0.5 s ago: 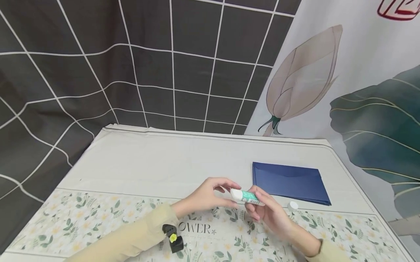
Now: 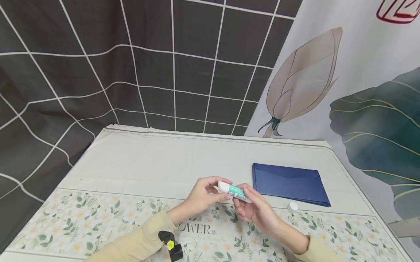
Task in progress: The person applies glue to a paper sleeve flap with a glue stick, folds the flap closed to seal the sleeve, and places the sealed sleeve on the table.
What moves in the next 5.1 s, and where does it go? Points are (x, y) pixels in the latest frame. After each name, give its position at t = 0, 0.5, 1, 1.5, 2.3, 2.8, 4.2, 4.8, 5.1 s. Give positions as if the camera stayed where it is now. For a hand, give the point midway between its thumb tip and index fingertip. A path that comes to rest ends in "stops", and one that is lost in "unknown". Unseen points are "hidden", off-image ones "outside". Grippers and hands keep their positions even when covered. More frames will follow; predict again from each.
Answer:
green and white glue stick: (236, 192) (230, 194) (227, 193) (228, 191) (227, 194) (231, 192) (215, 201) (223, 204) (223, 206)
white glue stick cap: (293, 207) (293, 207) (293, 207) (293, 207) (293, 207) (293, 207) (291, 208) (256, 194) (245, 200)
left hand: (234, 191) (228, 193) (224, 193) (224, 193) (224, 194) (233, 189) (223, 204) (231, 206) (233, 207)
right hand: (243, 191) (245, 195) (241, 201) (243, 197) (241, 200) (237, 200) (292, 211) (259, 198) (248, 203)

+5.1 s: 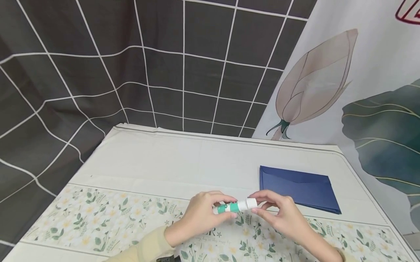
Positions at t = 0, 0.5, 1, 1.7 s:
white glue stick cap: (252, 203) (250, 207) (248, 214) hidden
right hand: (255, 206) (252, 211) (250, 217) unknown

